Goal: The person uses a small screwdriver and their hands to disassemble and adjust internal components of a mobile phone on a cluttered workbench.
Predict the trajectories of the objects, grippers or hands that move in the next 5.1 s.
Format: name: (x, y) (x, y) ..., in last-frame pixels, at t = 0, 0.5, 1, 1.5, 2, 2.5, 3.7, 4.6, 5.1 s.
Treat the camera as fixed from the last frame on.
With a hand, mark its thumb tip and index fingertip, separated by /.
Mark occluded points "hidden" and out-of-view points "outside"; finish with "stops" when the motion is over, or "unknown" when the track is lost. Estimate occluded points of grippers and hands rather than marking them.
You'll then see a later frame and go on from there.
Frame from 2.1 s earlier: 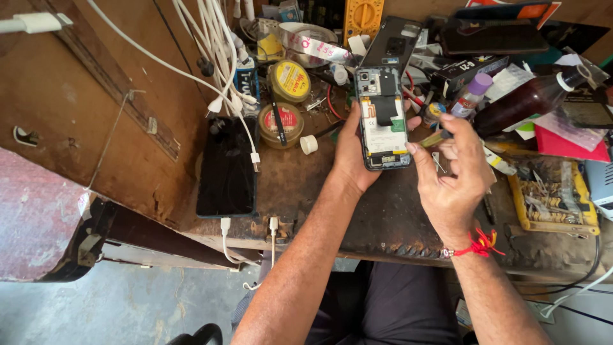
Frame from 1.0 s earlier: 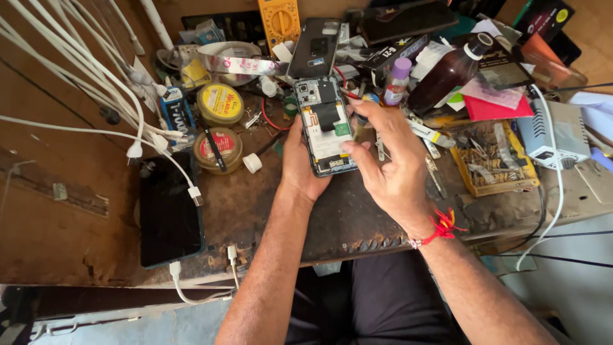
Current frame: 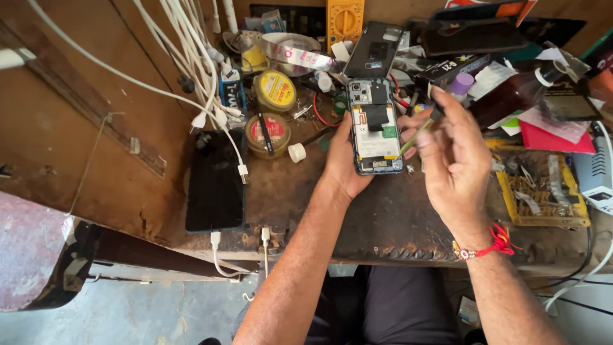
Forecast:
small green screwdriver: (419, 135) (414, 136) (446, 139) (440, 146) (438, 148) (428, 151) (427, 153) (422, 153) (422, 156)
right hand: (417, 135)/(431, 98) (409, 138)/(430, 93) (441, 137)/(480, 107) (431, 148)/(467, 120) (427, 151)/(458, 123) (416, 152)/(448, 125) (415, 156)/(447, 126) (420, 156)/(444, 124) (406, 158)/(439, 130)

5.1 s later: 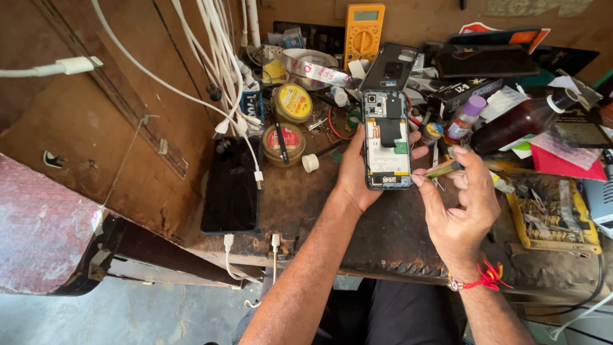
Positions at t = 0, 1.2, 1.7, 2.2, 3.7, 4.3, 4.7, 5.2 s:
small green screwdriver: (438, 172) (442, 172) (439, 170) (436, 162) (438, 164) (433, 167) (425, 166) (420, 164)
right hand: (421, 174)/(456, 148) (430, 180)/(464, 146) (439, 166)/(458, 146) (448, 159)/(459, 130) (437, 166)/(462, 141) (421, 167)/(445, 148) (418, 167)/(432, 149) (412, 163)/(431, 143)

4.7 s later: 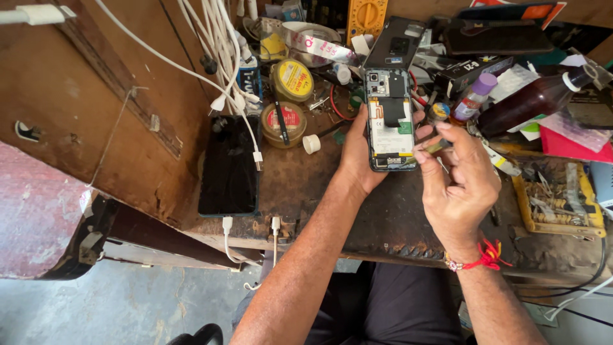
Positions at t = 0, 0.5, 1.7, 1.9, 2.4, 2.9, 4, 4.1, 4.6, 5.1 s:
left hand: (362, 104)/(409, 102) (356, 106)/(402, 99) (365, 106)/(412, 106) (365, 104)/(414, 106) (370, 108)/(419, 110) (369, 108)/(419, 107) (366, 106)/(415, 104) (365, 108)/(413, 106) (366, 108)/(414, 108) (367, 113)/(410, 114)
right hand: (424, 149)/(441, 130) (418, 146)/(440, 124) (434, 138)/(450, 115) (426, 150)/(451, 119) (438, 146)/(452, 122) (434, 153)/(465, 113) (421, 155)/(452, 130) (418, 155)/(448, 129) (418, 168)/(440, 135) (413, 156)/(436, 125)

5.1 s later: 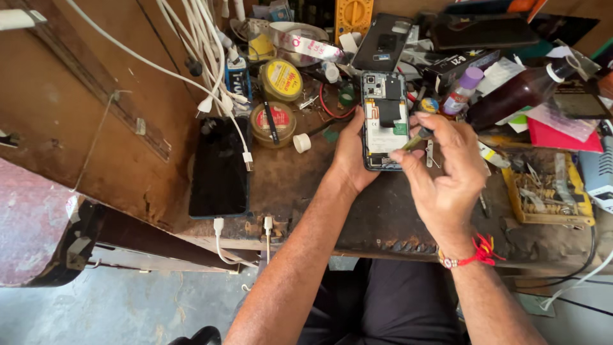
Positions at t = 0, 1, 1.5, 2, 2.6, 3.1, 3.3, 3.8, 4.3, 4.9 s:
small green screwdriver: (411, 143) (412, 146) (428, 144) (434, 137) (419, 146) (408, 143) (406, 145) (403, 139) (415, 143) (403, 145)
right hand: (401, 151)/(422, 119) (418, 148)/(434, 118) (424, 144)/(458, 117) (431, 132)/(468, 104) (413, 147)/(445, 122) (400, 152)/(428, 110) (412, 138)/(424, 106) (398, 148)/(419, 107) (413, 146)/(446, 116) (397, 149)/(425, 121)

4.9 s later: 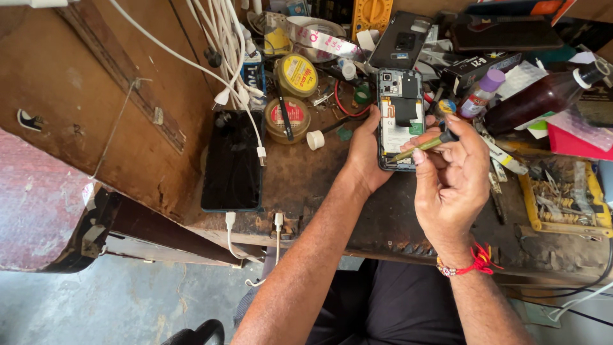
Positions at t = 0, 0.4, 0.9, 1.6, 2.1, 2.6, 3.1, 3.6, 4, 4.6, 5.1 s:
small green screwdriver: (423, 147) (411, 150) (406, 145) (405, 138) (404, 143) (409, 140) (408, 140) (409, 139) (409, 138) (413, 138) (430, 140)
left hand: (372, 103)/(420, 104) (372, 106)/(417, 106) (372, 110)/(406, 112) (373, 107)/(405, 111) (373, 109)/(405, 111) (375, 107)/(407, 109) (375, 111)/(409, 113) (375, 104)/(409, 108) stops
right hand: (416, 151)/(448, 123) (392, 156)/(424, 131) (395, 153)/(423, 118) (398, 149)/(425, 106) (402, 132)/(417, 100) (414, 140)/(429, 101) (404, 135)/(420, 104) (414, 144)/(430, 102) (409, 139)/(432, 94) (406, 140)/(435, 91) (435, 143)/(473, 103)

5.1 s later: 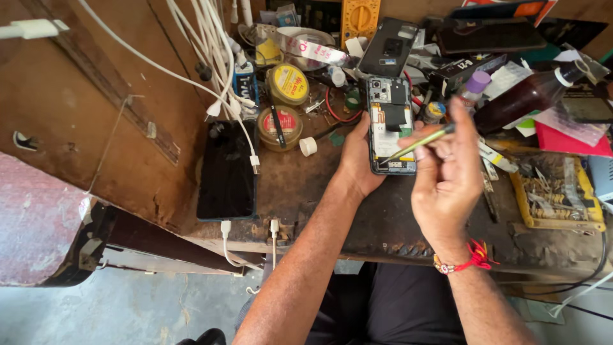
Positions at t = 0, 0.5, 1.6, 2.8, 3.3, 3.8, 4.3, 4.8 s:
opened smartphone with exposed internals: (391, 126) (389, 121) (443, 139) (363, 99) (356, 99) (352, 99) (349, 99) (356, 110)
small green screwdriver: (418, 144) (490, 159) (491, 158) (467, 148) (456, 144) (462, 156) (469, 169) (469, 169)
tiny metal piece with screws: hidden (422, 166) (422, 166) (422, 166) (416, 160) (410, 154) (410, 159) (410, 165)
left hand: (365, 112)/(403, 111) (384, 111)/(405, 107) (413, 148)/(435, 128) (375, 119)/(370, 112) (368, 118)/(364, 106) stops
right hand: (423, 146)/(456, 107) (481, 161)/(540, 145) (478, 160)/(528, 137) (462, 158)/(472, 142) (428, 167)/(439, 158) (416, 153)/(421, 151) (398, 146)/(402, 144) (419, 162)/(421, 159)

